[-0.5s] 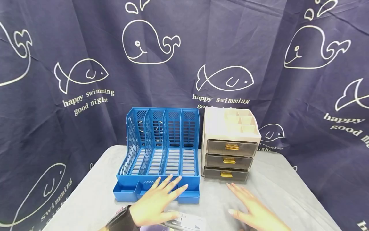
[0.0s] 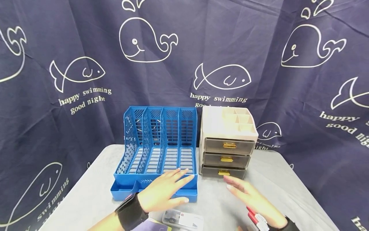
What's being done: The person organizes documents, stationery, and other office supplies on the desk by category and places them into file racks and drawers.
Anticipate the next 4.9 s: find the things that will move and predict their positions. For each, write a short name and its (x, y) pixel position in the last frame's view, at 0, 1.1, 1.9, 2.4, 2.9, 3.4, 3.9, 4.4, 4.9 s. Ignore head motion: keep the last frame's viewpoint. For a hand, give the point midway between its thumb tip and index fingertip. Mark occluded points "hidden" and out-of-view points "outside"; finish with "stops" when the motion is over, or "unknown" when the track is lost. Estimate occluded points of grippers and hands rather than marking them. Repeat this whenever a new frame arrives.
smoky plastic drawer with gold handle: (229, 146) (229, 146) (229, 146) (230, 145) (229, 146) (230, 148) (230, 152) (232, 155) (232, 157)
left hand: (189, 189) (207, 156) (211, 133) stops
right hand: (225, 184) (221, 161) (224, 148) (225, 146) (225, 146) (226, 148) (227, 154) (228, 159) (227, 162)

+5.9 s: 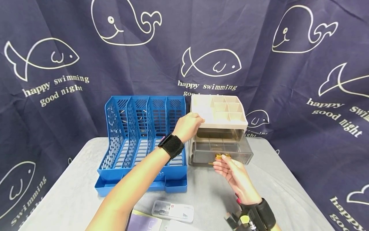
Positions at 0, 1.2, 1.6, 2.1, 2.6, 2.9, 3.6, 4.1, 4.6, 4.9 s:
clear plastic case with hang tab: (181, 227) (181, 227) (181, 227) (181, 227) (185, 224) (184, 225) (183, 225) (184, 221) (190, 200) (196, 191)
right hand: (219, 159) (217, 187) (203, 208) (191, 230) outside outside outside outside (199, 216) (207, 206)

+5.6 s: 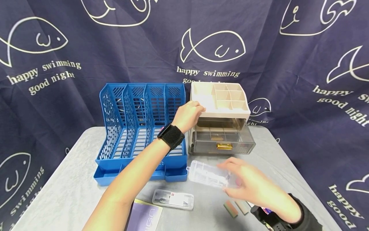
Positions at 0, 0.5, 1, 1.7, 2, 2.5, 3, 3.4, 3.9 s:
clear plastic case with hang tab: (214, 176) (219, 164) (222, 150) (225, 131) (223, 130) (221, 130) (218, 133) stops
right hand: (219, 180) (224, 167) (226, 151) (230, 133) (228, 131) (227, 132) (223, 134) (221, 136) (220, 138)

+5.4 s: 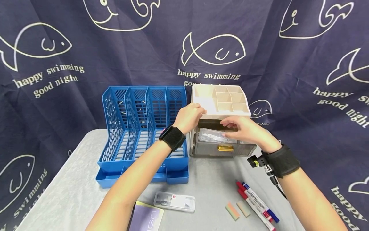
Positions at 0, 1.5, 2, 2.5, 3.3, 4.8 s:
clear compass case with white label: (175, 201) (175, 201) (175, 201) (174, 200) (173, 200) (180, 189)
right hand: (222, 130) (187, 186) (181, 197) (176, 201) (175, 206) (183, 193)

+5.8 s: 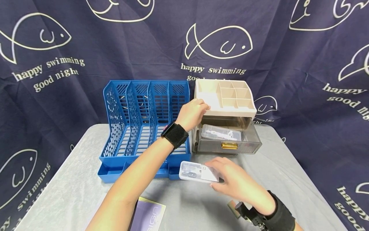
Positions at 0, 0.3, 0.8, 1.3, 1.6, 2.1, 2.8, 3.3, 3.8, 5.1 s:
clear compass case with white label: (200, 173) (207, 164) (215, 154) (221, 140) (223, 133) (222, 128) (219, 129) (219, 128) stops
right hand: (207, 176) (213, 168) (224, 158) (230, 144) (231, 138) (231, 131) (225, 131) (225, 133) (228, 129) (224, 150)

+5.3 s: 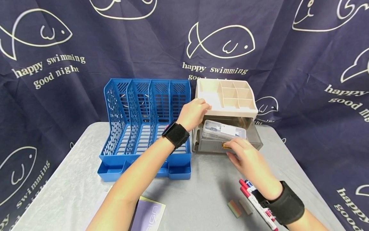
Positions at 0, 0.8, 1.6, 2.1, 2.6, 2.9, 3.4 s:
smoky plastic drawer with gold handle: (228, 142) (229, 142) (229, 135) (227, 130) (226, 126) (226, 125) (225, 123)
right hand: (225, 150) (227, 149) (226, 140) (225, 133) (224, 128) (224, 126) (223, 123)

